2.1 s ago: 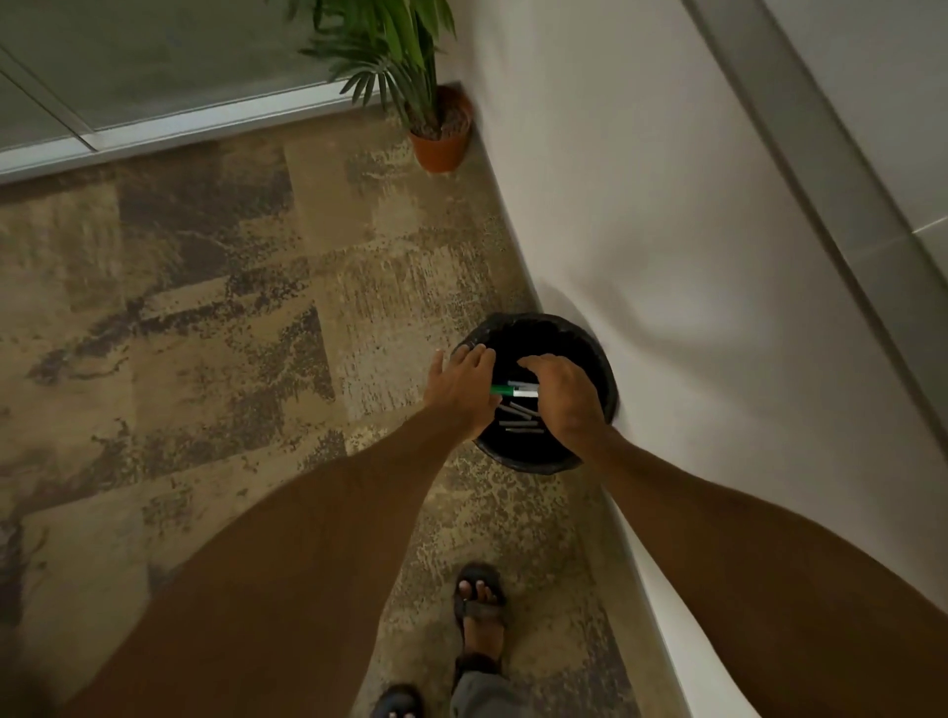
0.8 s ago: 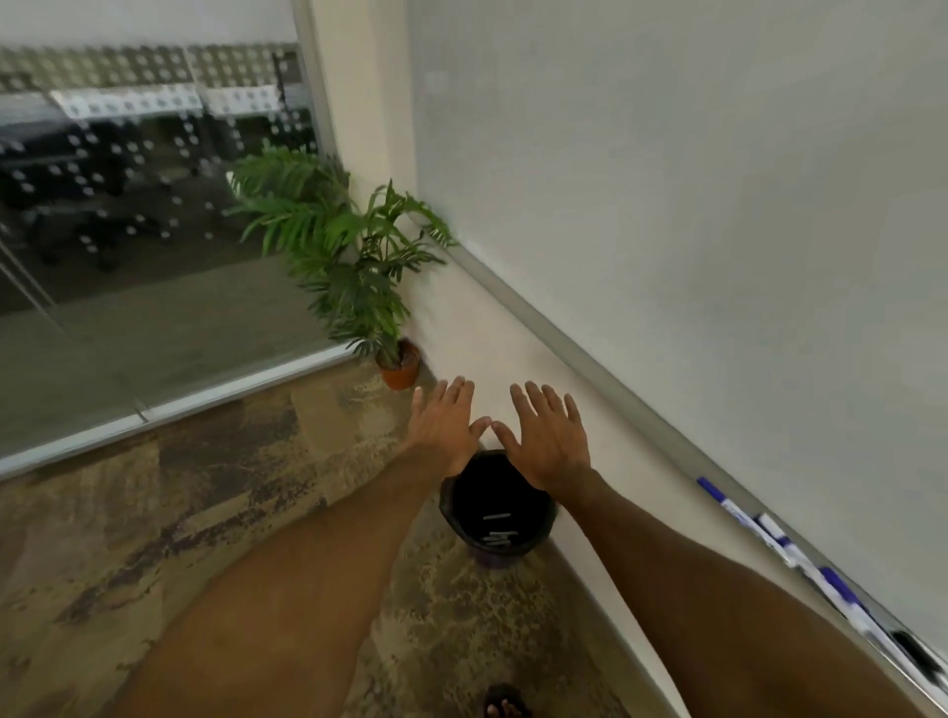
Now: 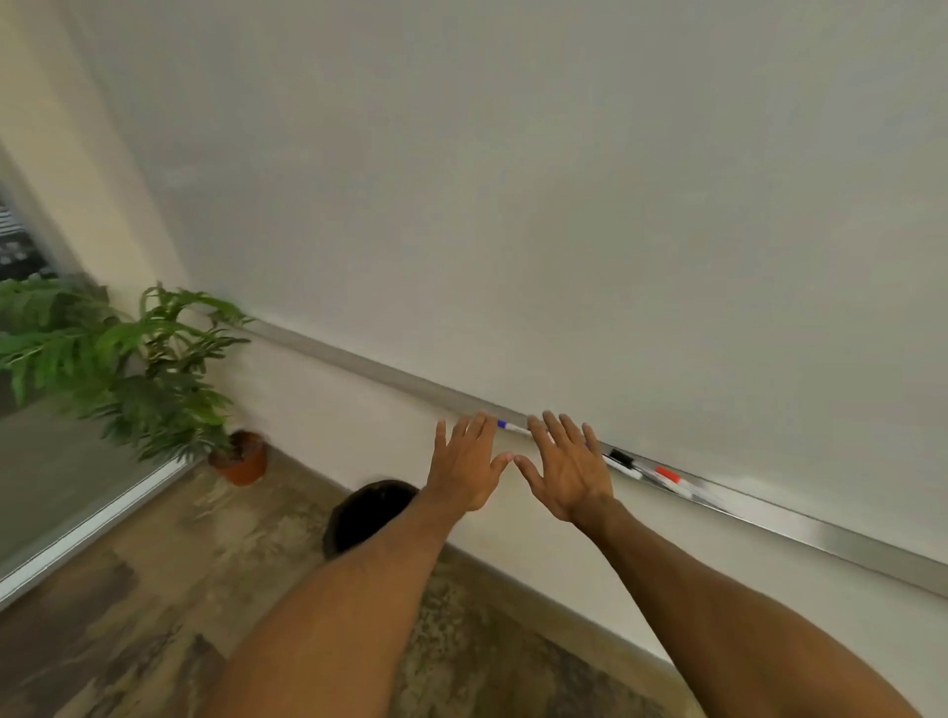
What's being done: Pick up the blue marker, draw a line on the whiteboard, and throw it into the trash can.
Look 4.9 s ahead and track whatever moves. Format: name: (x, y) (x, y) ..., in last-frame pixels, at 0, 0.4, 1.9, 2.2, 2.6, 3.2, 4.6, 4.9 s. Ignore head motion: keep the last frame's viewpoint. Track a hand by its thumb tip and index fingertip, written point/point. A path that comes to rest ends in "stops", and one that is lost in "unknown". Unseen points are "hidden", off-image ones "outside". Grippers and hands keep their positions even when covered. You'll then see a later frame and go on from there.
left hand: (508, 448)/(491, 411) (694, 479)/(673, 434) outside outside outside outside outside outside
right hand: (518, 452)/(532, 415) (731, 486)/(730, 446) outside outside outside outside outside outside

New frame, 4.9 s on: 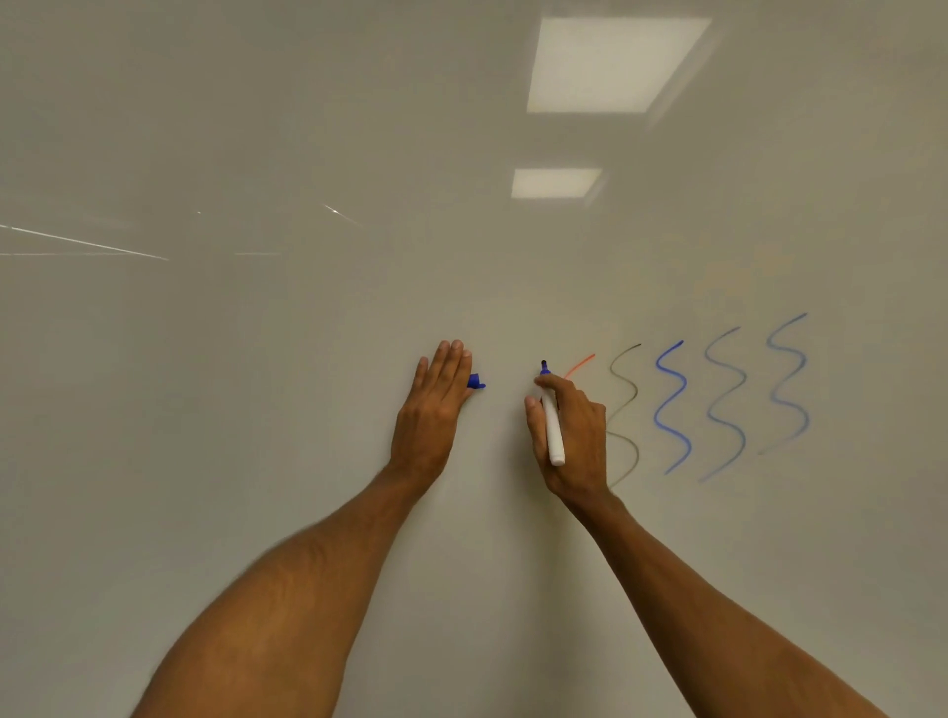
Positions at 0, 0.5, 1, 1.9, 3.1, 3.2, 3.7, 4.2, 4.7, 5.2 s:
blue marker: (551, 417) (537, 448) (543, 513) (476, 546) outside outside outside outside outside outside
blue marker cap: (476, 382) (475, 384) (475, 385) (430, 557) outside outside outside outside outside outside
left hand: (451, 401)/(457, 352) (454, 398)/(456, 353) (451, 402)/(459, 358) (413, 592)/(419, 541) outside outside outside outside outside outside
right hand: (525, 398)/(543, 376) (512, 439)/(526, 412) (529, 501)/(536, 486) (473, 573)/(467, 557) outside outside outside outside outside outside

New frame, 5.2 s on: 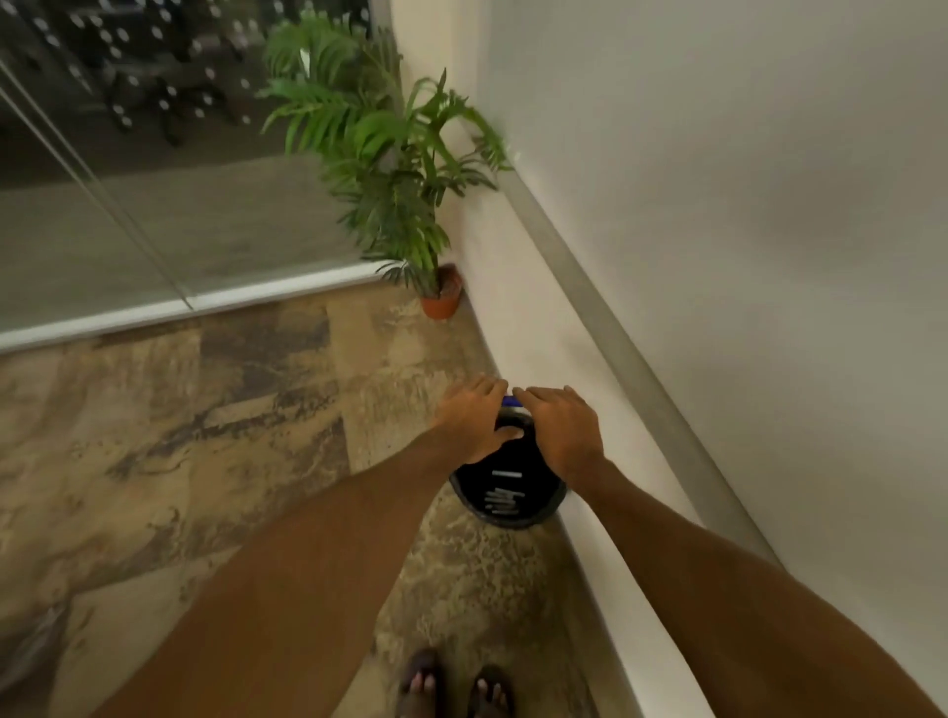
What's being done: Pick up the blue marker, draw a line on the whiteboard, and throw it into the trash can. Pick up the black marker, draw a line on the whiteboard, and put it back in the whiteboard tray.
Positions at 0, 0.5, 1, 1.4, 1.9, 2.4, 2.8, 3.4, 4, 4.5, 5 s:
blue marker: (520, 403) (506, 431) (497, 451) hidden hidden hidden hidden hidden hidden hidden hidden
blue marker cap: (510, 401) (490, 431) (486, 449) hidden hidden hidden hidden hidden hidden hidden hidden
left hand: (522, 425)/(506, 383) (492, 445)/(483, 408) (478, 454)/(472, 422) (485, 439)/(475, 407) (502, 398)/(485, 363) (526, 387)/(511, 325) (575, 409)/(564, 330) outside/(871, 594) outside unknown
right hand: (518, 418)/(518, 394) (505, 438)/(501, 425) (509, 433)/(504, 423) (509, 427)/(505, 415) (511, 406)/(522, 391) (541, 390)/(556, 345) (593, 431)/(619, 369) outside unknown

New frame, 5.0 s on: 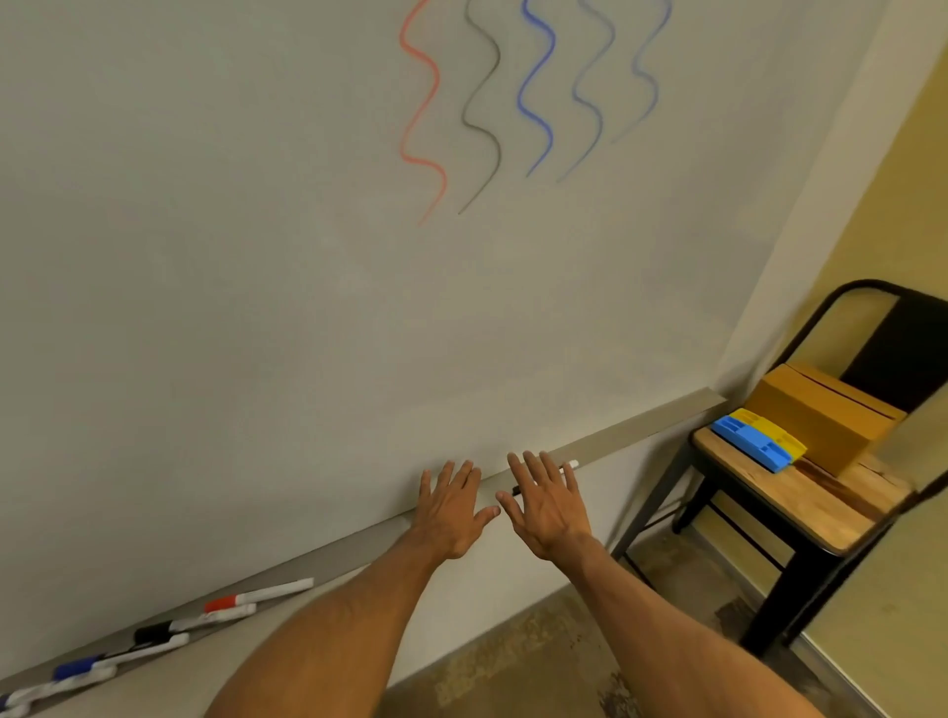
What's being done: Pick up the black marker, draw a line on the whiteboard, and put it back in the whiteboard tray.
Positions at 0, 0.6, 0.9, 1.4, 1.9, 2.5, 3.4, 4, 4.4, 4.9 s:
black marker: (551, 475) (551, 475) (551, 475) (543, 474) (498, 477) (443, 453) (343, 94) (391, 95) (394, 189) (400, 299)
black marker cap: (517, 490) (517, 490) (517, 490) (516, 487) (466, 489) (366, 469) (286, 51) (280, 48) (279, 51) (282, 65)
left hand: (497, 502)/(476, 463) (522, 499)/(495, 474) (527, 505)/(495, 485) (519, 498)/(497, 476) (470, 484)/(466, 492) (361, 495)/(358, 490) (283, 68)/outside (274, 50)/outside (273, 57)/outside (279, 91)/(258, 2)
right hand: (506, 490)/(516, 450) (522, 481)/(524, 453) (536, 489)/(526, 466) (545, 489)/(520, 467) (482, 491)/(475, 489) (395, 464)/(383, 442) (357, 109)/(332, 54) (355, 63)/(363, 36) (365, 165)/(367, 145) (380, 289)/(375, 269)

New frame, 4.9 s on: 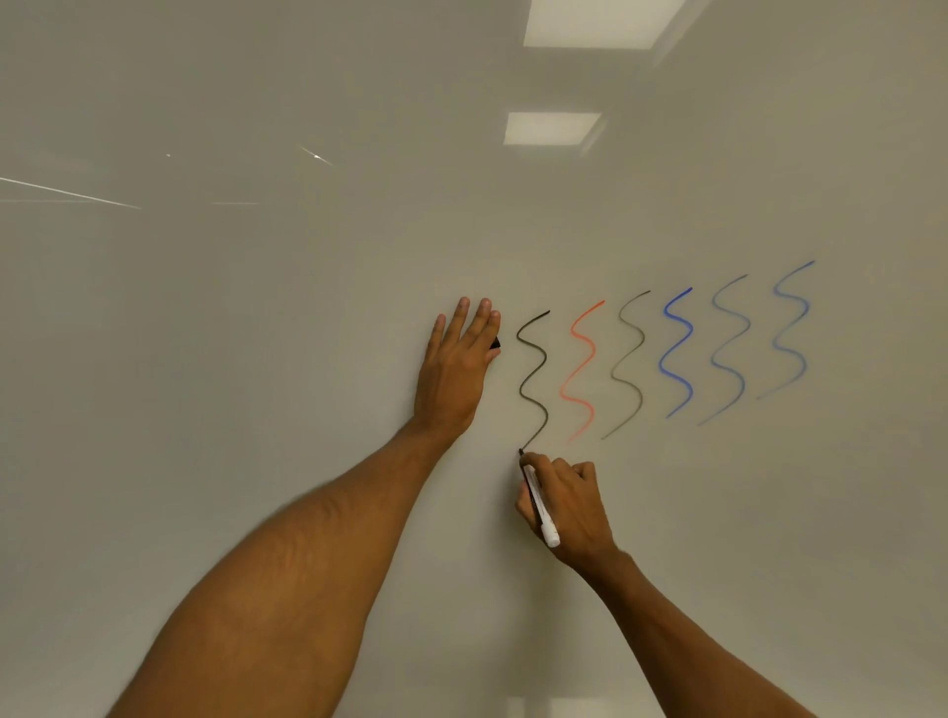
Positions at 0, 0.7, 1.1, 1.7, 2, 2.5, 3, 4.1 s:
black marker: (539, 500) (466, 580) (432, 634) (428, 658) (434, 673) outside outside outside
black marker cap: (495, 343) (421, 569) (387, 623) (391, 664) (404, 679) outside outside hidden
left hand: (489, 357)/(490, 316) (419, 605)/(420, 564) (388, 666)/(394, 622) (396, 657)/(394, 650) (401, 696)/(397, 690) outside/(380, 692) outside outside/(399, 698)
right hand: (526, 488)/(524, 472) (465, 594)/(469, 580) (430, 640)/(421, 614) (420, 657)/(404, 647) (427, 676)/(408, 667) outside/(409, 711) outside outside/(451, 693)

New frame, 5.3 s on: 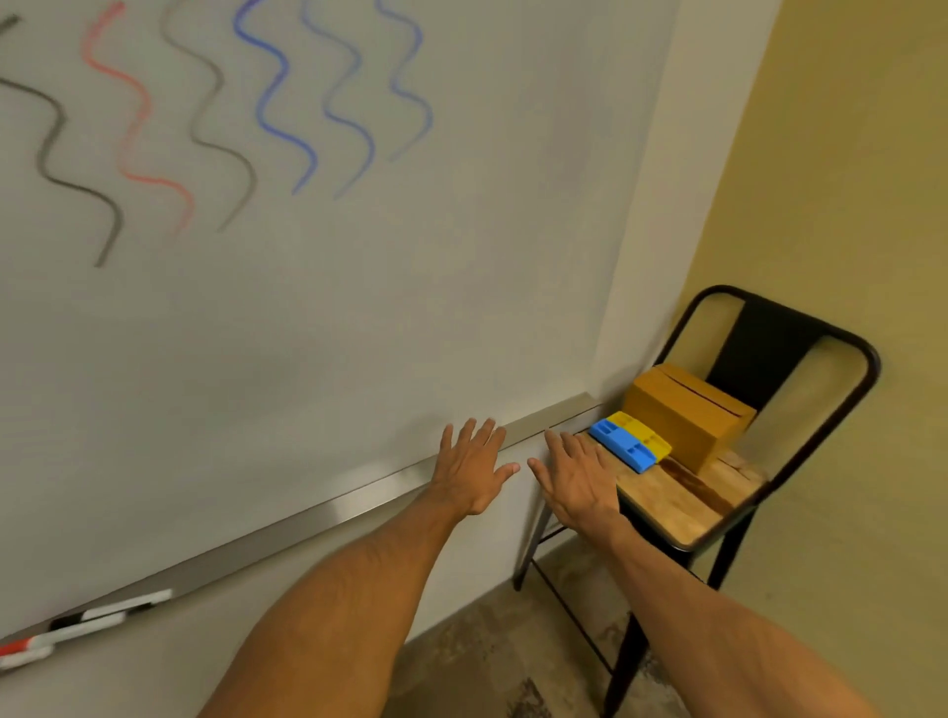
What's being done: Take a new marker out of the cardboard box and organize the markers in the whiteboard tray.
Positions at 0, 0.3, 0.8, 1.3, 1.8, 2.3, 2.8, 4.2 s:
left hand: (519, 458)/(503, 421) (590, 437)/(577, 401) (635, 403)/(628, 375) (664, 391)/(659, 370) (672, 383)/(659, 362) (682, 363)/(673, 349) (701, 357)/(694, 345) (683, 378)/(698, 354)
right hand: (536, 455)/(553, 431) (607, 438)/(624, 418) (655, 397)/(679, 386) (696, 391)/(722, 387) (713, 397)/(740, 396) (728, 388)/(749, 382) (688, 398)/(706, 389) (695, 392)/(705, 390)

